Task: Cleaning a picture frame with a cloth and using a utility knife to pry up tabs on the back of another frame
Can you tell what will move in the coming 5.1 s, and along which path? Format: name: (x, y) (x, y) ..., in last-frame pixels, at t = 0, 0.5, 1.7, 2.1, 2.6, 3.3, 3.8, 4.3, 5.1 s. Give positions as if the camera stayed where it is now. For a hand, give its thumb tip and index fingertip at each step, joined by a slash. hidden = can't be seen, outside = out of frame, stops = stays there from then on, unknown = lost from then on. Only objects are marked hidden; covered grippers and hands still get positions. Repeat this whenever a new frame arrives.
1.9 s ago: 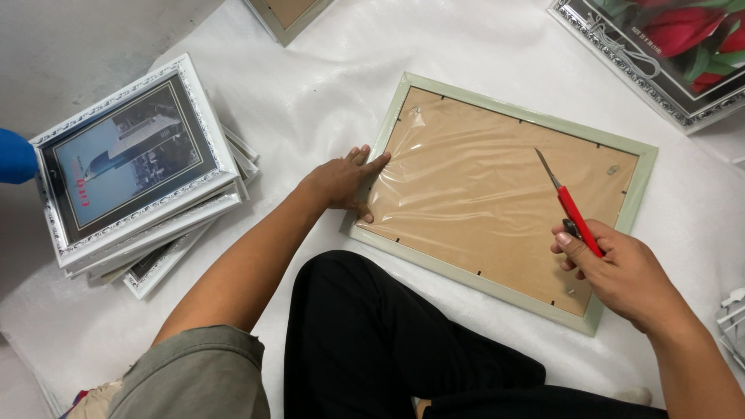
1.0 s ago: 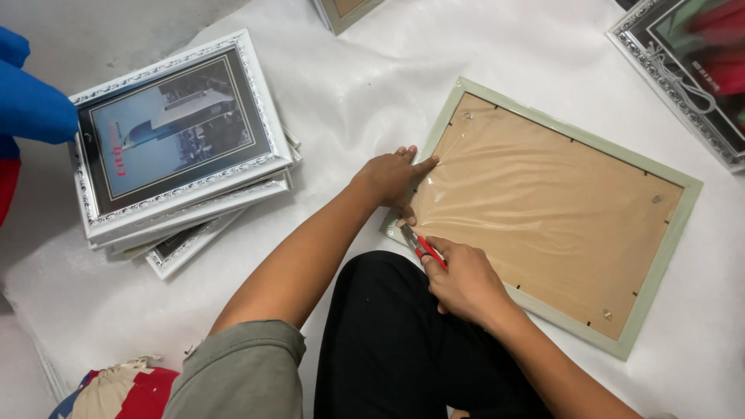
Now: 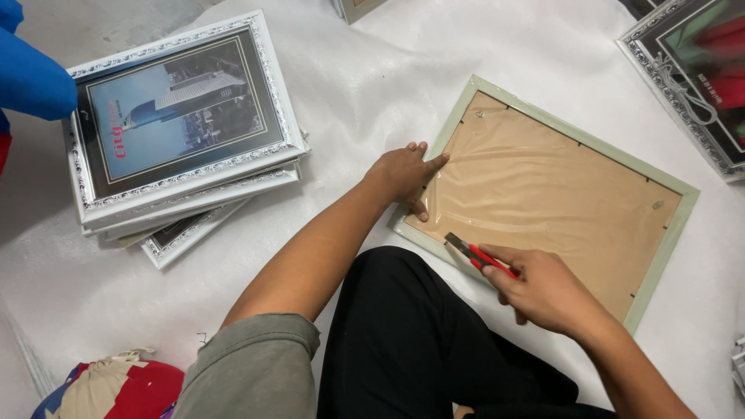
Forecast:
red utility knife: (481, 258) (695, 290) outside outside outside outside (623, 265) (650, 274) outside
clear plastic wrap: (549, 209) (545, 210) (657, 249) (705, 335) outside outside outside outside outside
left hand: (426, 226)/(448, 156) (456, 189)/(457, 153) outside (718, 344)/outside (476, 171)/(448, 143) (436, 170)/(408, 168) (461, 168)/(416, 175) (453, 167)/(416, 188) (460, 168)/(420, 191)
right hand: (493, 276)/(484, 258) (701, 323)/(689, 311) outside outside outside outside (618, 281)/(615, 280) (645, 299)/(644, 294) outside

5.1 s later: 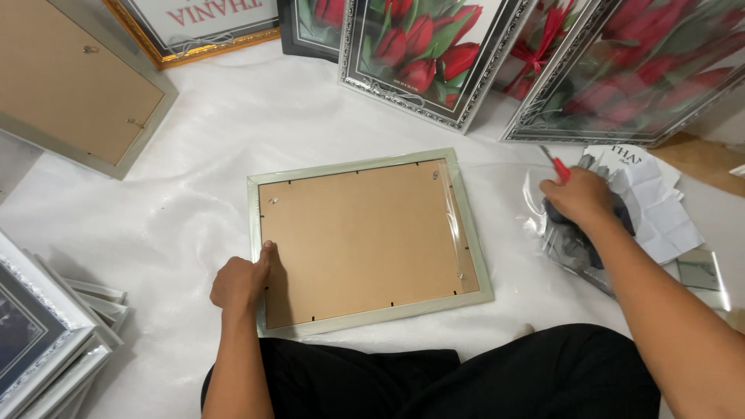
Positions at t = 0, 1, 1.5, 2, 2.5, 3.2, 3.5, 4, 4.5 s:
red utility knife: (560, 169) (691, 177) (643, 190) (591, 176) (449, 179) (430, 178) (431, 179) (428, 177) (434, 180)
clear plastic wrap: (536, 209) (571, 194) (560, 190) (566, 203) stops
left hand: (267, 243)/(254, 279) (270, 242)/(260, 285) (269, 244)/(257, 288) (277, 241)/(241, 257) (288, 232)/(249, 230) (335, 261)/(304, 221) (382, 268)/(351, 213) (397, 263)/(364, 215) (398, 263)/(366, 214)
right hand: (548, 190)/(554, 189) (664, 188)/(663, 188) (624, 198)/(630, 199) (590, 178)/(591, 169) (461, 187)/(448, 171) (438, 182)/(437, 172) (437, 186)/(437, 174) (438, 183)/(437, 171) (438, 172)/(437, 169)

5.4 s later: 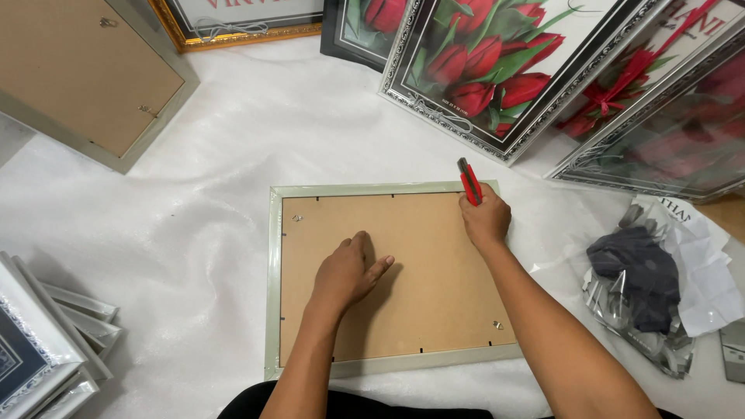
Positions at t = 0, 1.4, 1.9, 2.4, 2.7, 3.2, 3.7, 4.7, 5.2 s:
red utility knife: (469, 184) (402, 239) (394, 230) (387, 227) (393, 225) (409, 191) (402, 187) (352, 220) (322, 218)
left hand: (388, 259)/(360, 238) (393, 281)/(375, 233) unknown
right hand: (462, 199)/(469, 190) (406, 231)/(401, 236) (390, 222)/(390, 225) (384, 220)/(383, 223) (400, 212)/(390, 219) (399, 210)/(411, 211) (393, 196)/(409, 202) (348, 229)/(354, 207) (315, 230)/(325, 213)

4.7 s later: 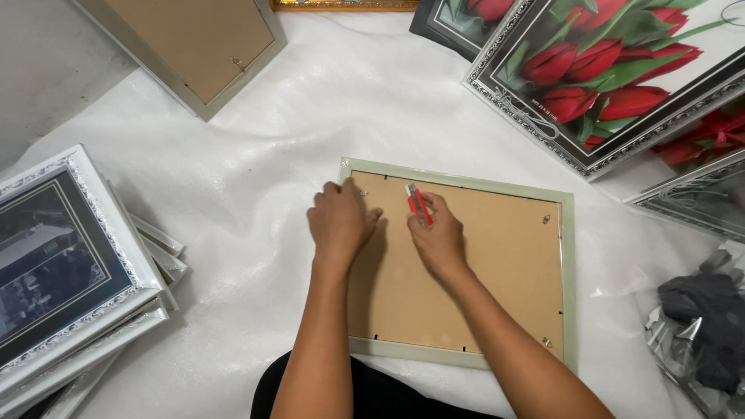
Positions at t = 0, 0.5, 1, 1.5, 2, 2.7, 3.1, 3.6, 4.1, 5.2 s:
red utility knife: (419, 207) (388, 200) (386, 210) (388, 198) (389, 174) (389, 173) (378, 198) (362, 214) (360, 210) (485, 333)
left hand: (384, 217)/(360, 187) (351, 226)/(333, 211) (352, 231)/(332, 211) (347, 226)/(332, 209) (348, 229)/(332, 210) (350, 231)/(330, 211) (347, 229)/(325, 214) (346, 231)/(327, 214) (351, 232)/(329, 213) (349, 210)/(333, 218)
right hand: (415, 216)/(423, 194) (380, 210)/(391, 196) (382, 194)/(390, 192) (378, 215)/(392, 217) (384, 183)/(394, 169) (386, 182)/(392, 171) (378, 205)/(384, 182) (365, 224)/(364, 205) (360, 226)/(363, 217) (489, 349)/(486, 326)

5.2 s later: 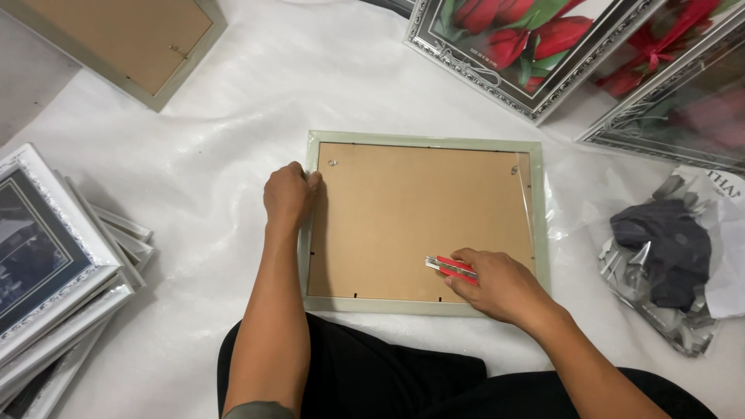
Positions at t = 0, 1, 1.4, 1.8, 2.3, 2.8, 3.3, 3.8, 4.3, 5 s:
red utility knife: (453, 269) (342, 254) (332, 252) (329, 251) (381, 259) (393, 273) (374, 269) (371, 275) (450, 258) (463, 274)
left hand: (317, 175)/(303, 185) (326, 272)/(295, 265) (328, 268)/(299, 265) (328, 270)/(300, 265) (318, 248)/(296, 254) (313, 246)/(298, 245) (351, 294)/(354, 258) (350, 303)/(355, 259) (344, 292)/(358, 272) (419, 319)/(418, 277)
right hand: (456, 282)/(455, 263) (350, 268)/(346, 247) (342, 265)/(338, 244) (333, 264)/(332, 248) (378, 272)/(387, 263) (402, 276)/(399, 269) (367, 276)/(380, 263) (369, 282)/(373, 271) (445, 265)/(452, 251) (464, 279)/(467, 268)

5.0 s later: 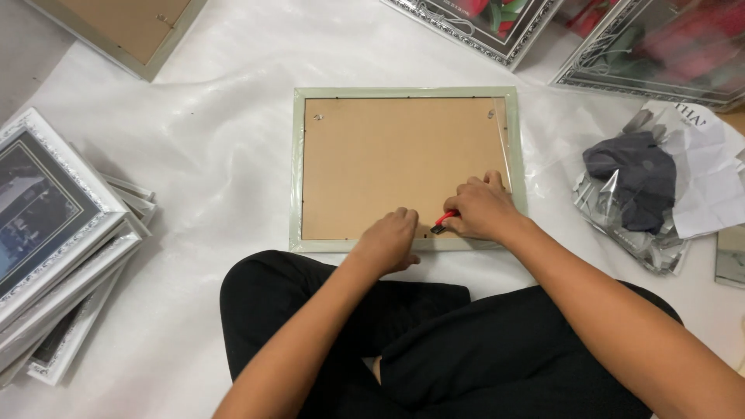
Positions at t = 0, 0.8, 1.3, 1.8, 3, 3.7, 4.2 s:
red utility knife: (447, 219) (442, 220) (469, 203) (517, 216) (507, 224) (542, 175) (468, 195)
left hand: (407, 263)/(405, 224) (427, 255)/(421, 229) (426, 253)/(423, 235) (432, 254)/(429, 234) (492, 260)/(488, 241) (492, 258)/(487, 238) (427, 218)/(399, 166)
right hand: (447, 222)/(451, 213) (444, 225)/(444, 217) (466, 211)/(473, 200) (507, 223)/(520, 214) (500, 231)/(511, 221) (531, 183)/(539, 180) (495, 177)/(483, 182)

